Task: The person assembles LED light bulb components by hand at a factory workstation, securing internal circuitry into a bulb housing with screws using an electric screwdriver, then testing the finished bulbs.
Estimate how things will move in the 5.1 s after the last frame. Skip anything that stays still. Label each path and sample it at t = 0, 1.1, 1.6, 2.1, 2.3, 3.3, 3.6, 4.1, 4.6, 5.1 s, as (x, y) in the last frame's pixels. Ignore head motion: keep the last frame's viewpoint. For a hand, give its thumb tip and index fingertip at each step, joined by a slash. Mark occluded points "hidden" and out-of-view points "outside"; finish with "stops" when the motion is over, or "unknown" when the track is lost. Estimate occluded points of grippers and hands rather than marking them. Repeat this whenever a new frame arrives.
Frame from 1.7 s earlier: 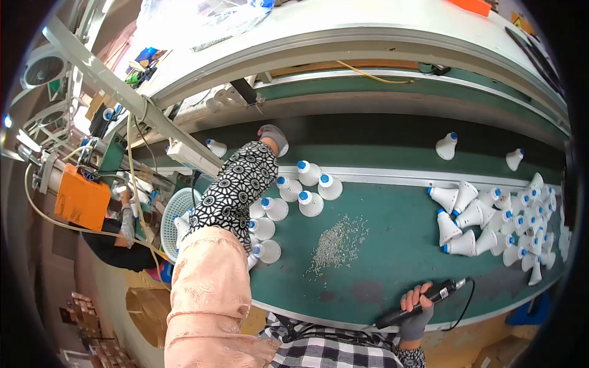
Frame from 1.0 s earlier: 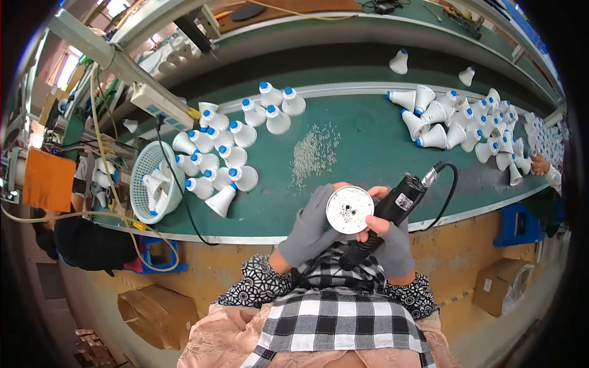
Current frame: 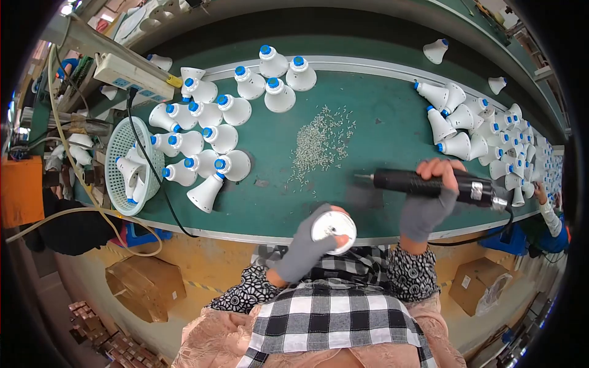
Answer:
black electric screwdriver: (431, 185) (398, 142) (434, 181) (438, 199) (438, 205) (441, 212) (444, 212) (439, 247) (430, 255) (428, 258)
white LED bulb with blue base: (333, 233) (331, 225) (329, 221) (331, 235) (331, 236) (333, 240) (334, 241) (341, 219) stops
left hand: (347, 238)/(345, 220) (342, 232)/(341, 211) (332, 224)/(346, 199) (338, 238)/(351, 213) (337, 240)/(351, 214) (336, 245)/(354, 219) (343, 251)/(356, 226) (352, 223)/(348, 204) (353, 225)/(349, 206) (355, 227)/(349, 208)
right hand: (448, 171)/(448, 163) (413, 122)/(410, 120) (469, 156)/(463, 155) (473, 175)/(466, 174) (479, 182)/(470, 179) (476, 192)/(473, 183) (479, 206)/(477, 185) (467, 247)/(476, 227) (449, 253)/(459, 236) (440, 258)/(461, 238)

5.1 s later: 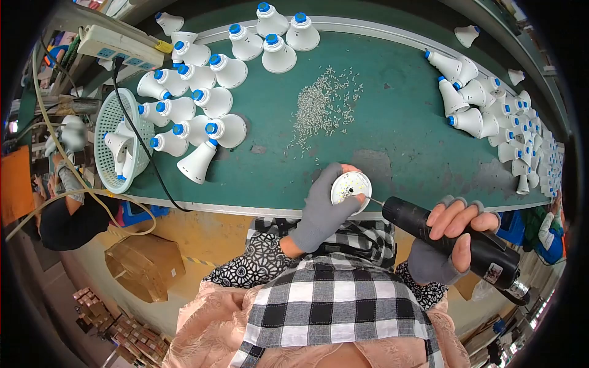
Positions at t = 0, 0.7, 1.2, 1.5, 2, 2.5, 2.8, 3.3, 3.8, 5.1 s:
black electric screwdriver: (448, 239) (447, 241) (388, 189) (447, 178) (423, 137) (436, 147) (454, 173) (456, 180) (457, 182) (456, 222)
white LED bulb with blue base: (351, 192) (351, 194) (359, 167) (314, 168) (334, 190) (335, 184) (349, 195) (348, 202) (348, 203) (352, 192)
left hand: (363, 200)/(356, 178) (362, 198)/(356, 174) (372, 175)/(362, 149) (311, 167)/(328, 154) (350, 198)/(344, 176) (346, 192)/(345, 159) (356, 207)/(363, 170) (354, 214)/(365, 175) (352, 208)/(366, 177) (364, 201)/(358, 176)
right hand: (462, 240)/(483, 219) (442, 240)/(466, 223) (376, 179)/(376, 158) (463, 169)/(471, 156) (430, 119)/(440, 113) (466, 130)/(464, 126) (492, 162)/(490, 152) (497, 169)/(493, 157) (498, 172)/(496, 159) (483, 223)/(493, 204)

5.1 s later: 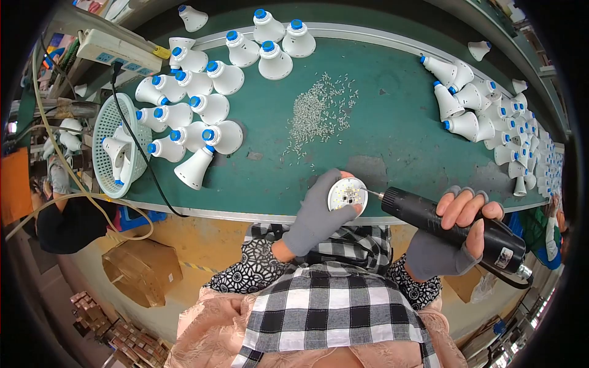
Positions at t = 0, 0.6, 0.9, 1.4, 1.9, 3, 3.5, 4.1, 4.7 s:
black electric screwdriver: (451, 226) (447, 221) (446, 220) (446, 219) (421, 151) (439, 173) (418, 162) (427, 167) (433, 183)
white LED bulb with blue base: (347, 198) (351, 199) (351, 200) (350, 201) (312, 195) (333, 207) (301, 199) (317, 207) (328, 222)
left hand: (359, 207)/(354, 182) (361, 209)/(355, 186) (361, 210)/(355, 186) (360, 211)/(353, 185) (326, 201)/(321, 182) (343, 217)/(348, 183) (314, 205)/(309, 173) (331, 218)/(333, 181) (341, 232)/(350, 195)
right hand: (478, 227)/(488, 208) (462, 215)/(486, 193) (460, 211)/(482, 192) (447, 209)/(474, 198) (427, 129)/(434, 121) (476, 154)/(469, 151) (442, 142)/(437, 140) (460, 147)/(452, 150) (470, 157)/(462, 164)

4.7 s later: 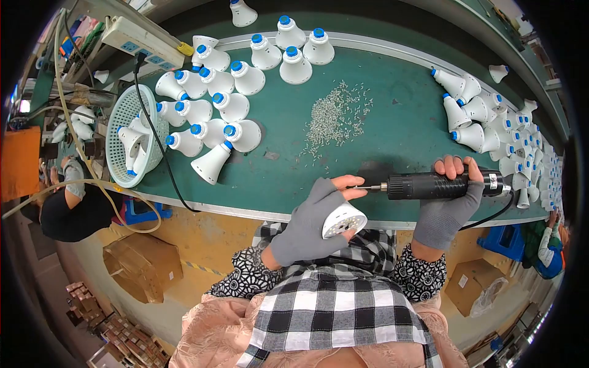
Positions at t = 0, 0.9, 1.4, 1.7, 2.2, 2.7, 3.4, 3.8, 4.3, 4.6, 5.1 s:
black electric screwdriver: (441, 186) (444, 189) (446, 210) (441, 227) (437, 236) (459, 222) (458, 221) (461, 222) (466, 213) (460, 230) (448, 256)
white LED bulb with blue base: (342, 220) (337, 224) (329, 205) (331, 207) (332, 209) (343, 224) (346, 224) (346, 225) (338, 201) (344, 200) (355, 204)
left hand: (353, 231)/(364, 195) (350, 239)/(362, 195) (307, 215)/(345, 171) (307, 213)/(347, 169) (310, 215)/(350, 170) (351, 236)/(366, 199) (353, 228)/(371, 201) (349, 233)/(372, 205) (353, 215)/(353, 188) (356, 210)/(353, 188) (362, 211)/(356, 188)
right hand: (475, 162)/(468, 169) (480, 171)/(472, 169) (484, 210)/(490, 188) (466, 232)/(480, 212) (458, 251)/(480, 226) (499, 226)/(505, 206) (497, 220)/(500, 202) (492, 227)/(501, 202) (502, 212)/(503, 194) (491, 228)/(497, 211) (459, 258)/(477, 241)

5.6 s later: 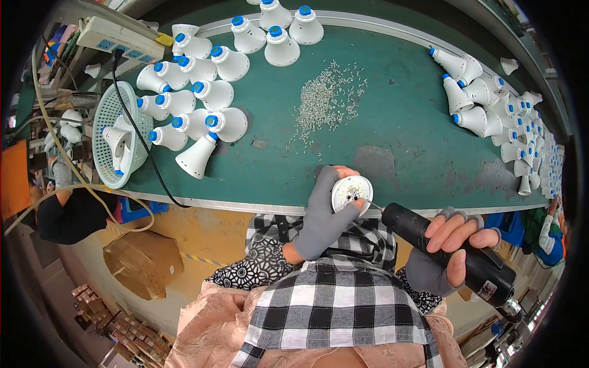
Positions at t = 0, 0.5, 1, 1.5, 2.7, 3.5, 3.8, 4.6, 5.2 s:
black electric screwdriver: (447, 253) (443, 254) (471, 217) (450, 197) (462, 154) (414, 185) (414, 178) (417, 183) (424, 188)
white LED bulb with blue base: (352, 195) (351, 196) (350, 191) (402, 138) (404, 200) (385, 173) (380, 165) (382, 175) (388, 182)
left hand: (360, 202)/(352, 177) (360, 203)/(354, 176) (323, 169)/(356, 167) (411, 167)/(406, 115) (421, 220)/(415, 145) (383, 173)/(383, 143) (363, 155)/(369, 127) (381, 191)/(373, 136) (382, 209)/(379, 150)
right hand: (458, 259)/(480, 238) (441, 260)/(468, 245) (501, 212)/(503, 200) (461, 179)/(461, 177) (423, 169)/(412, 157) (411, 169)/(403, 156) (409, 161)/(403, 143) (412, 171)/(404, 150) (413, 187)/(412, 156)

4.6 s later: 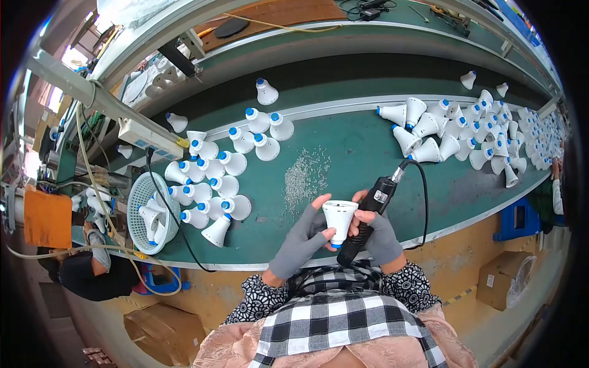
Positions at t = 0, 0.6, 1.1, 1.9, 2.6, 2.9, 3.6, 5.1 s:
black electric screwdriver: (368, 219) (375, 221) (375, 222) (377, 222) (405, 216) (407, 221) (407, 212) (367, 229)
white LED bulb with blue base: (339, 221) (344, 224) (344, 230) (345, 229) (364, 141) (379, 131) (387, 129) (387, 129)
white LED bulb with blue base: (266, 92) (266, 92) (266, 92) (266, 92) (266, 92) (266, 92) (266, 92) (338, 234)
left hand: (334, 229)/(327, 197) (340, 242)/(333, 205) (339, 245)/(336, 208) (341, 244)/(337, 211) (361, 151)/(361, 128) (379, 134)/(381, 119) (287, 86)/(292, 69) (343, 257)/(337, 213)
right hand: (359, 212)/(354, 200) (364, 222)/(360, 202) (363, 228)/(356, 206) (366, 227)/(361, 205) (400, 208)/(396, 192) (402, 211)/(398, 199) (411, 204)/(404, 193) (348, 237)/(347, 211)

